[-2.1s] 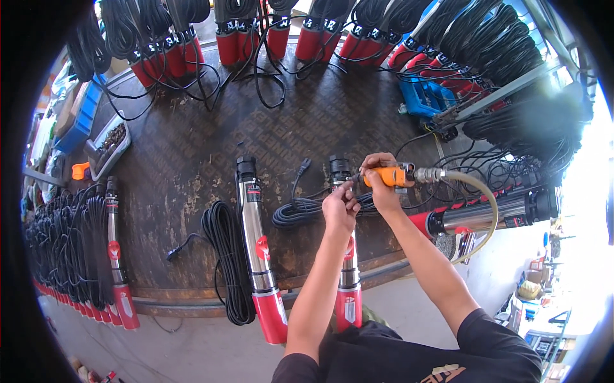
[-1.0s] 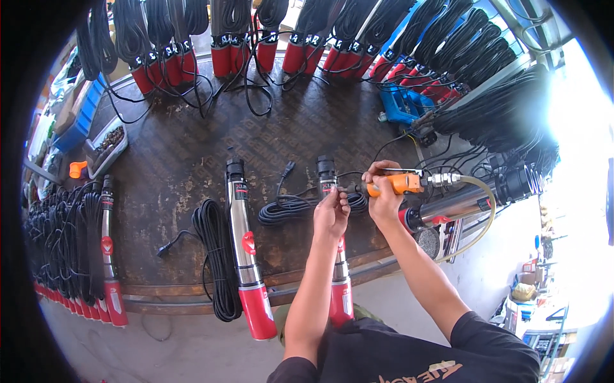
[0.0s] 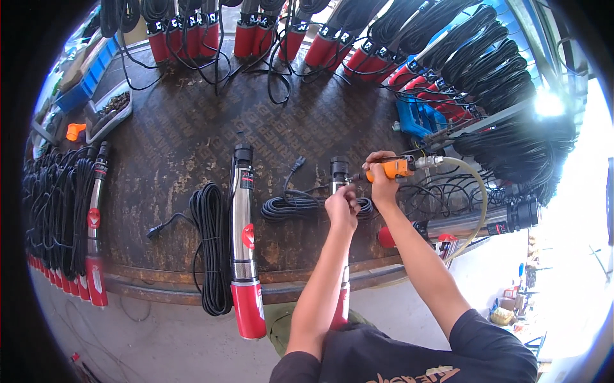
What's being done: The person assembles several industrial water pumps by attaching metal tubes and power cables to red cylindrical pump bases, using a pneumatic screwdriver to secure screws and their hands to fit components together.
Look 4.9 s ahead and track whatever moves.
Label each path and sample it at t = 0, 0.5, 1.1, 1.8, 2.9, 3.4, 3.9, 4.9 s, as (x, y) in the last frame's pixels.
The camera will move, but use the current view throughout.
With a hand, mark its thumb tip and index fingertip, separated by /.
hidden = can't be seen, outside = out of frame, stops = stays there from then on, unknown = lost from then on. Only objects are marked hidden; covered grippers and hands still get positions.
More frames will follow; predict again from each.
orange pneumatic screwdriver: (390, 169) (381, 166) (387, 277) (383, 261) stops
steel pump with red base: (345, 254) (340, 243) (325, 251) (319, 262) (309, 256) (310, 253) (379, 279) (379, 279)
long shiny metal guard strip: hidden hidden hidden hidden (454, 258) (452, 254) (442, 295) (431, 328)
left hand: (343, 186)/(352, 185) (350, 270)/(326, 250) (320, 274)/(293, 259) (308, 279)/(282, 258) (315, 273)/(296, 260) (310, 273)/(292, 262) (426, 304)/(428, 291) (414, 297)/(412, 286)
right hand: (372, 164)/(376, 156) (360, 161)/(362, 159) (392, 266)/(374, 262) (338, 217)/(322, 219) (437, 259)/(437, 260) (443, 259)/(443, 260) (410, 313)/(407, 311) (421, 294)/(420, 286)

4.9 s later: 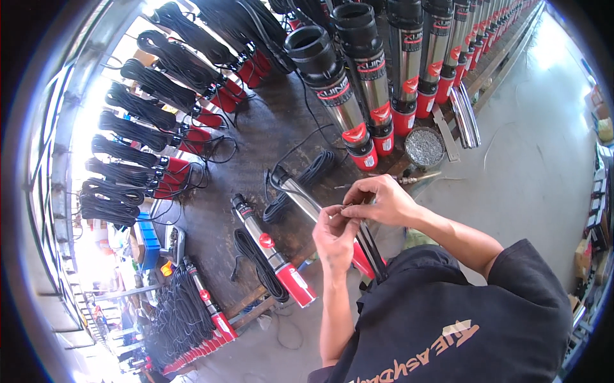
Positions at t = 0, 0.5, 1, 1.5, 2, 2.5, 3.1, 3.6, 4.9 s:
steel pump with red base: (313, 209) (313, 209) (313, 209) (313, 209) (310, 218) (308, 214) (314, 220) stops
long shiny metal guard strip: (367, 244) (363, 207) (333, 156) (281, 141) (271, 167) (312, 209) (314, 215) (321, 215) (322, 214)
left hand: (356, 215)/(346, 207) (339, 183)/(334, 180) (309, 144)/(310, 142) (273, 171)/(272, 167) (281, 158)/(287, 160) (278, 159)/(284, 162) (306, 193)/(289, 195) (305, 191)/(293, 198) (307, 186)/(288, 190)
right hand: (349, 212)/(350, 203) (350, 211)/(354, 198) (328, 164)/(335, 178) (286, 156)/(297, 159) (288, 181)/(294, 173) (321, 209)/(322, 197) (316, 216)/(311, 197) (437, 149)/(441, 137) (294, 182)/(292, 178)

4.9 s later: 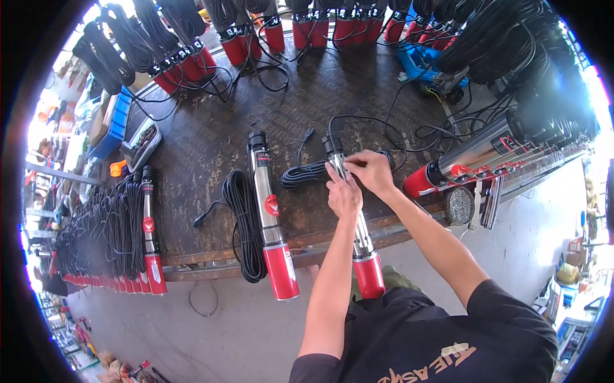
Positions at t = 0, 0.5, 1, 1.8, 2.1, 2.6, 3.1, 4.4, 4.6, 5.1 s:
orange pneumatic screwdriver: hidden hidden hidden (406, 211) (403, 212) (377, 182) (367, 130) stops
steel pump with red base: (357, 220) (356, 221) (351, 223) (350, 223) (350, 222) (339, 175) (358, 215) stops
right hand: (349, 165)/(349, 159) (337, 152)/(341, 147) (339, 156)/(339, 157) (411, 207)/(400, 215) (408, 208)/(398, 215) (364, 174)/(358, 156) (351, 129)/(354, 122) stops

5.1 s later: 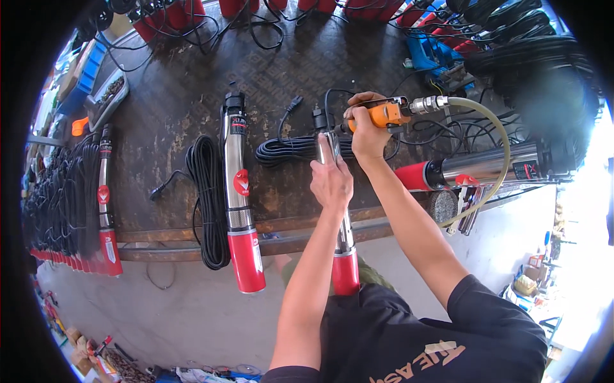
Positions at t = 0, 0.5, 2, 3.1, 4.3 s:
orange pneumatic screwdriver: (382, 116) (379, 112) (377, 103) (370, 100) (444, 305)
left hand: (339, 159)/(319, 136) (343, 159)/(324, 136) (347, 156)/(320, 145) (345, 156)/(318, 144) (449, 208)/(445, 209)
right hand: (353, 108)/(358, 100) (351, 106)/(355, 97) (350, 102)/(352, 97) (339, 105)/(342, 98) (442, 290)/(446, 288)

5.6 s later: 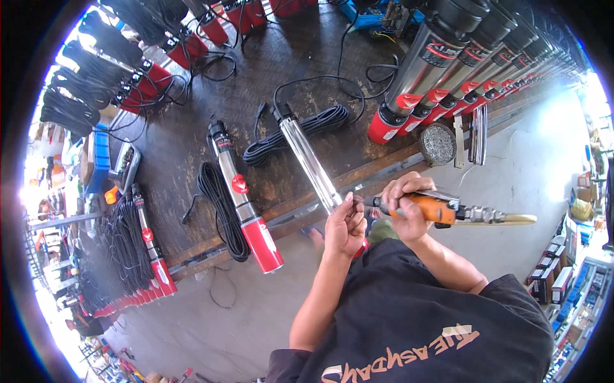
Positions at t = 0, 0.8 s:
orange pneumatic screwdriver: (425, 207) (368, 195)
left hand: (348, 196)/(355, 199) (336, 202)/(333, 200)
right hand: (404, 201)/(407, 190) (348, 195)/(345, 189)

